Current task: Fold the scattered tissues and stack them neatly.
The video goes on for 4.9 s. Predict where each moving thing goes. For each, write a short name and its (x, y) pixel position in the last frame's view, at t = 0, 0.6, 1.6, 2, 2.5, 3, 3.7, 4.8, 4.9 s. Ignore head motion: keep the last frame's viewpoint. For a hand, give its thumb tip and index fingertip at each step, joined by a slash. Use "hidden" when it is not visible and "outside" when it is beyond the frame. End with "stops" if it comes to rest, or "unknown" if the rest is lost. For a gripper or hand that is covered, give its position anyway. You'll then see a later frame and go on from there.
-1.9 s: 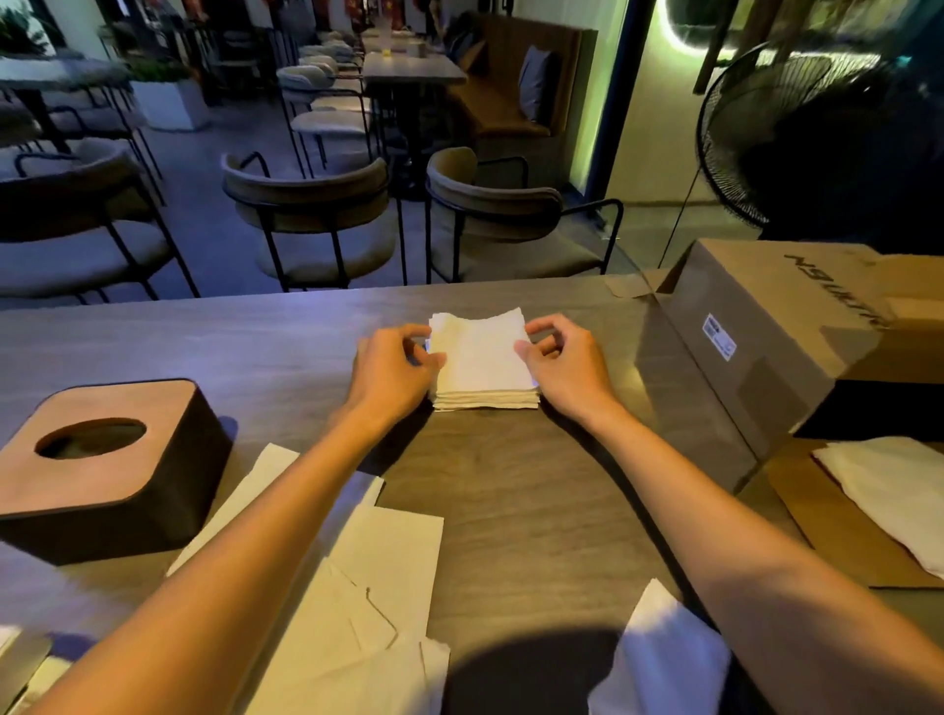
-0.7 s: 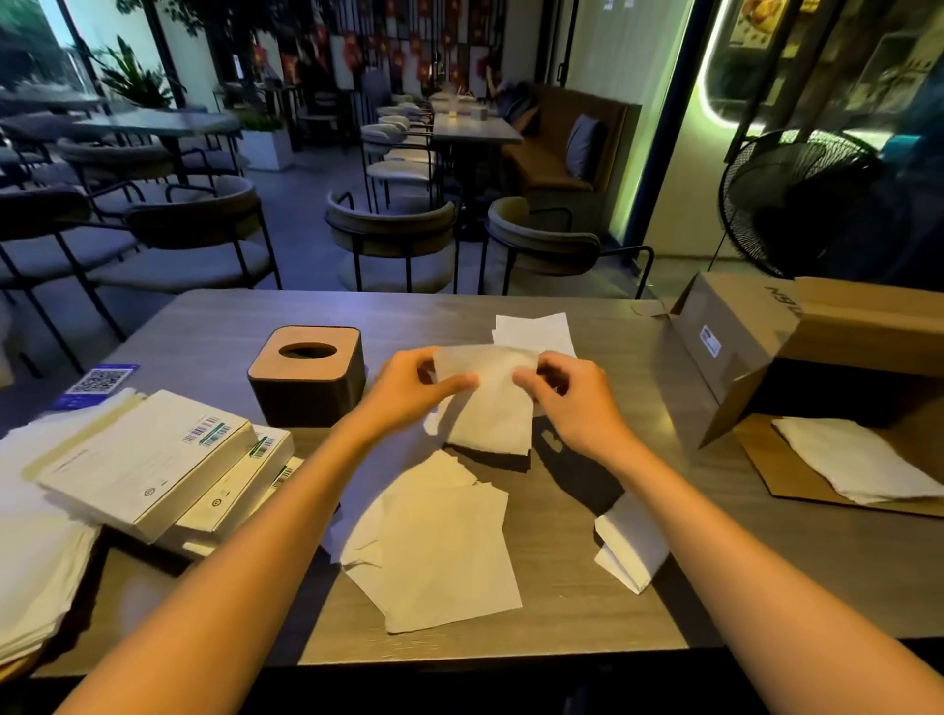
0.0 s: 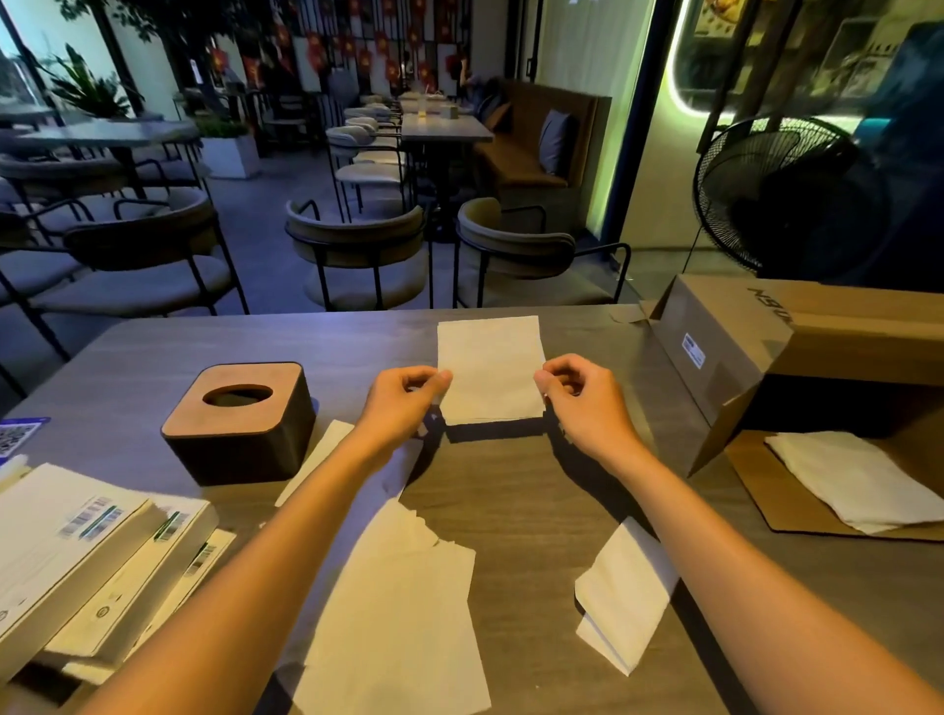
white paper tissue: (491, 369) (506, 352) (498, 359) (498, 359) hidden hidden hidden hidden hidden
white paper tissue: (327, 454) (327, 454) (386, 476) (416, 419) (498, 372) (507, 351) stops
left hand: (448, 369)/(454, 383) (472, 347)/(462, 333) (400, 439)/(388, 447) (415, 394)/(400, 369) (456, 366)/(458, 370) (472, 344)/(468, 326) (453, 386)/(449, 389) (397, 446)/(385, 404) (395, 440)/(387, 410)
right hand: (541, 372)/(537, 373) (545, 352)/(547, 347) (416, 440)/(426, 431) (432, 411)/(426, 395) (528, 362)/(531, 355) (533, 339)/(541, 329) (532, 345)/(541, 321) (432, 444)/(428, 445) (449, 432)/(445, 430)

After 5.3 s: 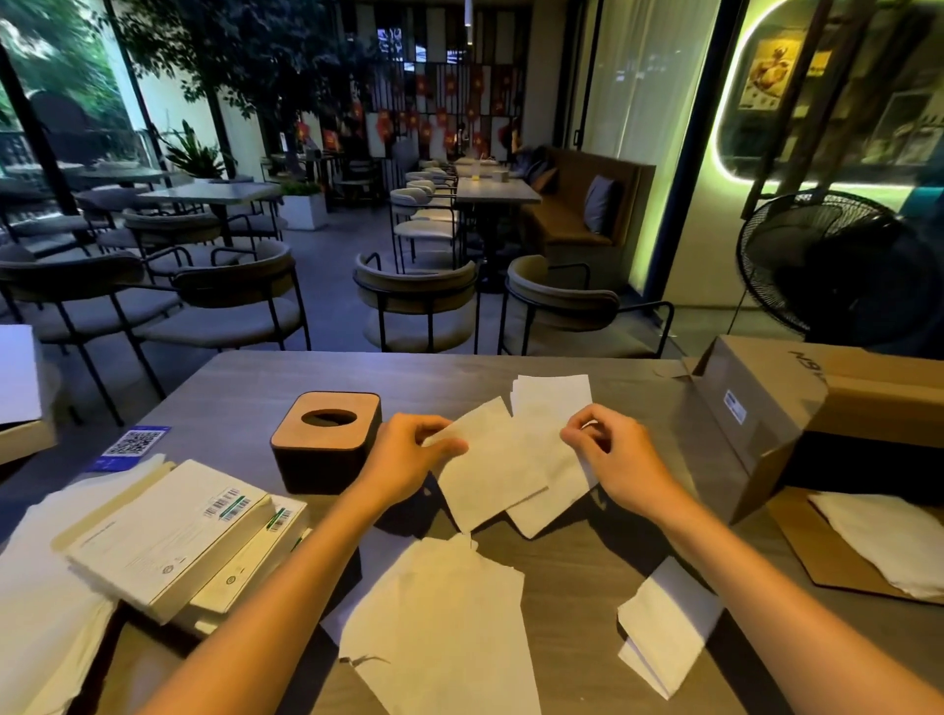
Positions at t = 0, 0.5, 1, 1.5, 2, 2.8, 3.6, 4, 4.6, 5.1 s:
white paper tissue: (558, 475) (554, 389) (556, 380) (556, 393) (552, 393) hidden hidden hidden hidden hidden
white paper tissue: (487, 463) (482, 496) (482, 496) (482, 496) (472, 504) (534, 410) (553, 396) stops
white paper tissue: (460, 652) (460, 652) (460, 652) (460, 652) (460, 652) (460, 652) (460, 652) (460, 652) (460, 652) (515, 564)
left hand: (465, 438)/(466, 427) (520, 406)/(528, 422) (530, 385)/(528, 395) (533, 393)/(515, 384) (471, 444)/(457, 451) (511, 418)/(505, 415) (535, 393)/(523, 377) (538, 488)/(522, 486) (504, 574)/(498, 552) (514, 522)/(511, 495)
right hand: (563, 429)/(562, 434) (582, 363)/(577, 366) (592, 375)/(589, 375) (591, 385)/(594, 385) (557, 422)/(559, 421) (564, 400)/(559, 410) (579, 399)/(591, 381) (551, 443)/(550, 428) (496, 539)/(514, 526) (522, 516)/(526, 521)

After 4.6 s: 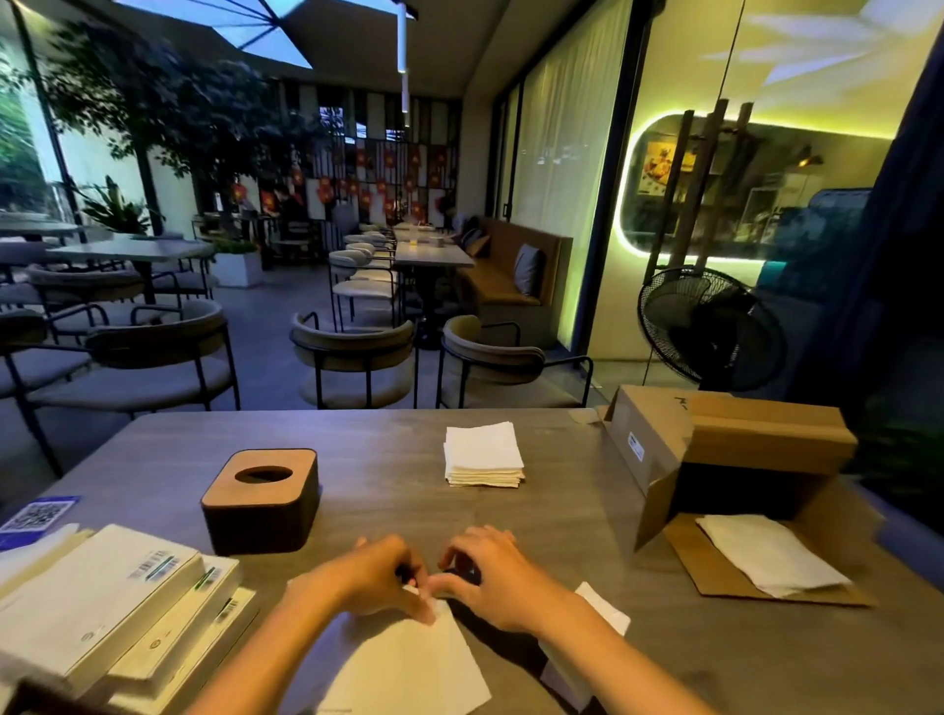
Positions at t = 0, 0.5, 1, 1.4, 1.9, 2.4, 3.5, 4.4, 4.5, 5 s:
white paper tissue: (413, 671) (446, 608) (443, 562) (444, 543) (441, 516) (456, 495) (483, 443) (480, 443) (480, 438) (492, 380)
white paper tissue: hidden (458, 640) (441, 601) (424, 591) stops
left hand: (435, 614)/(430, 594) (442, 559)/(440, 535) (421, 523)/(423, 524) (433, 526)/(426, 527) (422, 516)/(421, 508) (423, 486)/(427, 494) (458, 439)/(442, 415) (463, 470)/(458, 445) (466, 454)/(464, 447) (465, 377)/(466, 370)
right hand: (426, 579)/(444, 566) (450, 555)/(454, 560) (470, 521)/(470, 551) (477, 506)/(465, 516) (471, 497)/(468, 500) (495, 487)/(491, 503) (513, 434)/(516, 427) (486, 472)/(487, 449) (487, 462)/(487, 451) (521, 374)/(516, 368)

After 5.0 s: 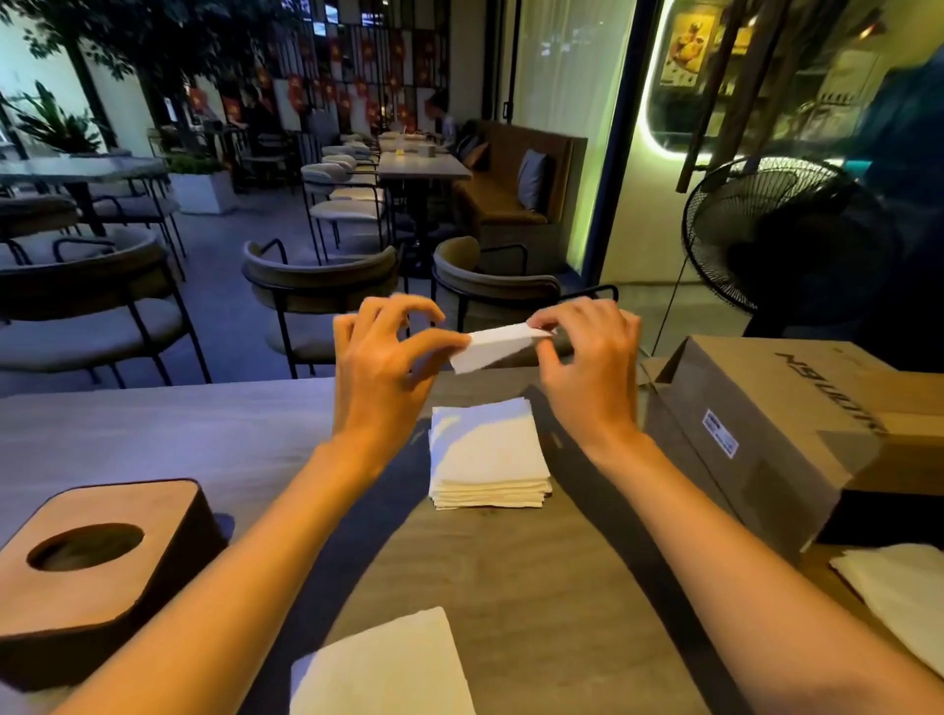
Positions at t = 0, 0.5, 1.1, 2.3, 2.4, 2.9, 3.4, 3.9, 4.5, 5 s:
white paper tissue: (499, 346) (485, 429) (482, 447) hidden hidden hidden hidden hidden hidden hidden
white paper tissue: (383, 674) (383, 674) (383, 674) (481, 424) (485, 433) (481, 455) (481, 455) (481, 455) (481, 455) hidden
white paper tissue: hidden hidden hidden hidden hidden outside outside (341, 704) (340, 607) (432, 542)
white paper tissue: hidden hidden hidden hidden hidden hidden hidden (361, 687) (416, 713) (416, 713)
left hand: (453, 344)/(455, 333) (446, 460)/(446, 445) (443, 528)/(428, 508) (455, 425)/(446, 411) (460, 429)/(443, 404) (424, 510)/(409, 514) outside (320, 705)/(336, 607) (285, 587)/(324, 550) (403, 542)/(403, 517)
right hand: (546, 335)/(538, 324) (532, 463)/(523, 447) (503, 524)/(503, 501) (509, 418)/(513, 424) (510, 426)/(520, 418) (467, 485)/(480, 453) outside (372, 679)/(397, 702) (441, 643)/(503, 519) (484, 524)/(496, 545)

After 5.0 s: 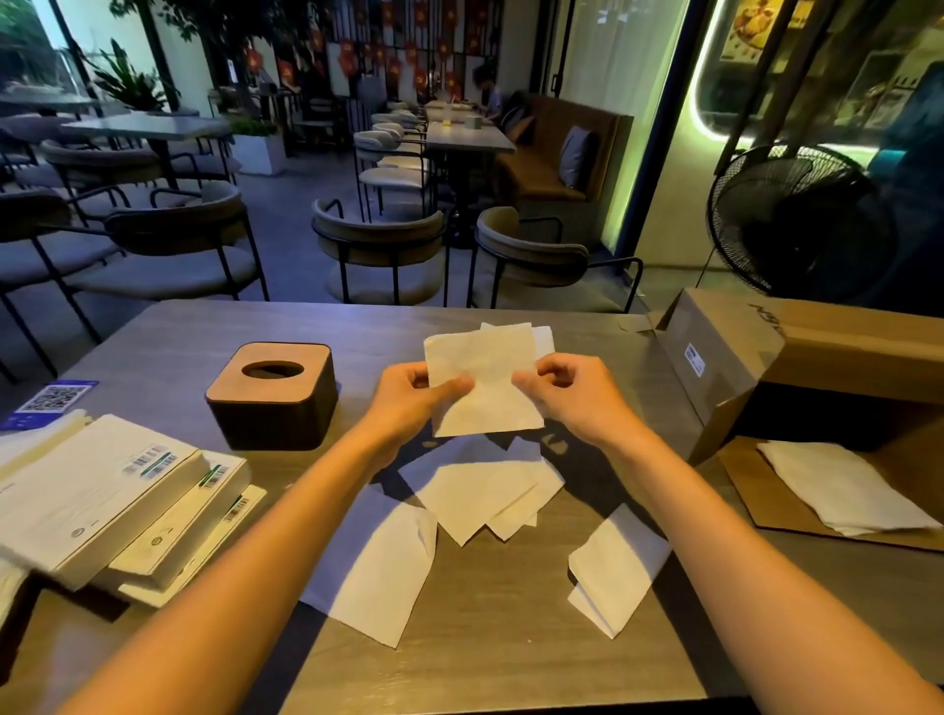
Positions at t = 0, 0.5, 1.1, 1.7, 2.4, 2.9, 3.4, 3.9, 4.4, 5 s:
white paper tissue: (484, 380) (516, 329) (517, 344) (517, 344) hidden hidden hidden hidden hidden hidden
white paper tissue: (466, 485) (466, 485) (466, 485) (490, 431) (517, 339) (517, 347) (517, 347) (517, 347) (517, 347) hidden
creased white paper tissue: (529, 494) (529, 494) (529, 494) (529, 494) (529, 494) (529, 494) (513, 464) (502, 408) (518, 426) (517, 361)
left hand: (467, 377)/(465, 369) (488, 324)/(483, 322) (497, 350)/(478, 371) (492, 381)/(483, 376) (491, 330)/(481, 319) (513, 400)/(485, 407) (508, 446)/(508, 451) (490, 412)/(504, 417) (499, 410)/(514, 411) (495, 367)/(489, 343)
right hand: (516, 372)/(522, 388) (544, 328)/(549, 329) (531, 351)/(541, 334) (487, 411)/(497, 415) (540, 339)/(549, 328) (535, 372)/(552, 343) (528, 410)/(521, 416) (554, 383)/(537, 388) (543, 403)/(531, 418) (551, 357)/(550, 349)

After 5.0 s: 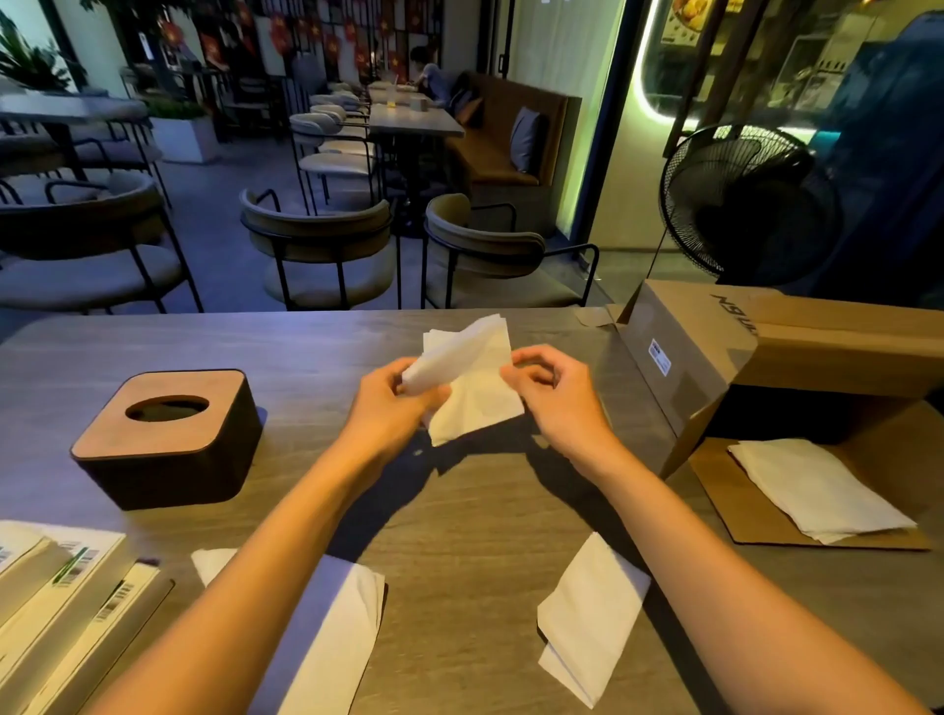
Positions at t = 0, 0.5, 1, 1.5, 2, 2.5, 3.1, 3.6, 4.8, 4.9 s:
creased white paper tissue: (468, 380) (469, 355) (472, 367) (472, 367) (472, 367) hidden hidden hidden hidden hidden
folded white paper tissue: (593, 616) (593, 616) (593, 616) (564, 562) (500, 464) (473, 351) (463, 353) (449, 388) stops
white paper tissue: (322, 634) (322, 634) (322, 634) (322, 634) (322, 634) (322, 634) (322, 634) (322, 634) (396, 470) (396, 450)
left hand: (443, 386)/(436, 357) (455, 354)/(431, 322) (552, 474)/(522, 487) (554, 550)/(558, 540) (478, 447)/(473, 436) (451, 348)/(435, 339) (439, 357)/(425, 362) (342, 475)/(331, 480) (350, 479)/(367, 482) (354, 484)/(355, 447)
right hand: (507, 370)/(506, 361) (501, 354)/(507, 343) (514, 394)/(524, 372) (567, 467)/(560, 499) (535, 416)/(531, 425) (503, 336)/(503, 343) (488, 342)/(501, 336) (296, 581)/(341, 568) (424, 470)/(441, 440) (424, 468)/(439, 432)

